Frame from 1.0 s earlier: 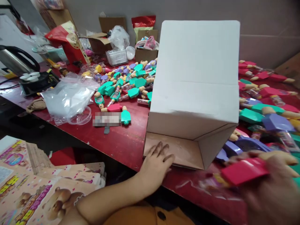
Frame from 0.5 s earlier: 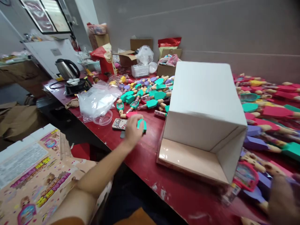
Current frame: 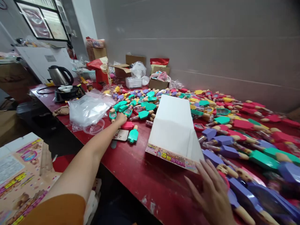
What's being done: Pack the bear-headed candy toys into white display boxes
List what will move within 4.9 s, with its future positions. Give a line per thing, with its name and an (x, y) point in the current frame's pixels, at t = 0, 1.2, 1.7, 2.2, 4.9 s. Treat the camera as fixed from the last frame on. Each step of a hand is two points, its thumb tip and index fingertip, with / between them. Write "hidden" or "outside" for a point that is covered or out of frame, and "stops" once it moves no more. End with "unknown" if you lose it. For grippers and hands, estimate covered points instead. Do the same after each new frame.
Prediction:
white display box: (174, 134) (198, 128) (202, 130) (188, 126) hidden
green bear candy toy: (125, 111) (192, 176) (173, 166) (160, 156) (161, 145)
left hand: (128, 116)/(125, 114) (179, 201)/(182, 187) (183, 205)/(184, 182) (176, 199)/(185, 186) (135, 122)/(136, 130)
right hand: (191, 179)/(198, 165) (195, 169)/(200, 172) (175, 162)/(181, 164) (156, 154)/(163, 151) unknown

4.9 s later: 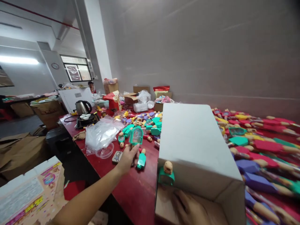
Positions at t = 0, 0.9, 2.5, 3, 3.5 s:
white display box: hidden (202, 139) hidden (194, 161) (192, 154)
green bear candy toy: (136, 137) (175, 187) (166, 181) stops
left hand: (140, 144)/(142, 152) outside/(190, 224) unknown

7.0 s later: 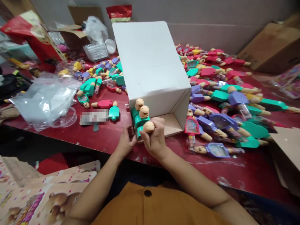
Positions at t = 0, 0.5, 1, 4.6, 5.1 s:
white display box: (152, 81) (155, 87) (144, 90) (167, 82) (163, 85)
green bear candy toy: (144, 129) (137, 127) stops
yellow bear candy toy: hidden hidden hidden (94, 64) (223, 115)
yellow bear candy toy: hidden hidden hidden (70, 70) (167, 167)
left hand: (136, 134)/(132, 127) (120, 136)/(121, 134) (126, 142)/(125, 139) (88, 93)/(100, 103) (155, 156)/(155, 155)
right hand: (140, 131)/(145, 122) (191, 117)/(199, 117) (204, 110)/(203, 108) unknown

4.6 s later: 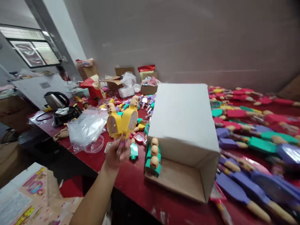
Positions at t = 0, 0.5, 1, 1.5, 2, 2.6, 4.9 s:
white display box: (183, 137) (182, 130) (179, 125) (178, 128) (181, 139) (178, 133) (176, 139)
yellow bear candy toy: (129, 119) (251, 188) (177, 168) (169, 161) (169, 159) stops
yellow bear candy toy: (114, 122) outside outside outside (195, 219) (181, 176) (169, 172)
left hand: (121, 139)/(127, 145) (173, 215)/(174, 212) outside outside/(196, 220) outside (175, 207)/(176, 199) (137, 178)/(133, 173)

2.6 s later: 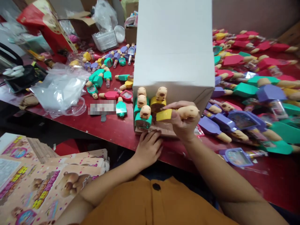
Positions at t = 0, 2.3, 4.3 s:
yellow bear candy toy: (172, 115) (159, 114) (159, 114)
yellow bear candy toy: hidden (202, 130) (161, 132)
left hand: (162, 145)/(162, 140) (125, 129)/(121, 126) (208, 185)/(196, 168)
right hand: (173, 108)/(176, 106) (216, 123)/(219, 127) (259, 130)/(252, 128)

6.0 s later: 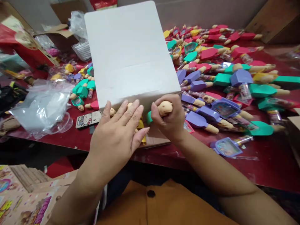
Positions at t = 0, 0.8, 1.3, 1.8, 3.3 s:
green bear candy toy: (157, 113) (148, 111) stops
green bear candy toy: hidden hidden (259, 75) (155, 118) (152, 124)
left hand: (146, 128)/(144, 107) (144, 127)/(137, 104) stops
right hand: (153, 106)/(157, 106) (168, 87)/(168, 89) (255, 57)/(242, 56) (153, 118)/(157, 110) unknown

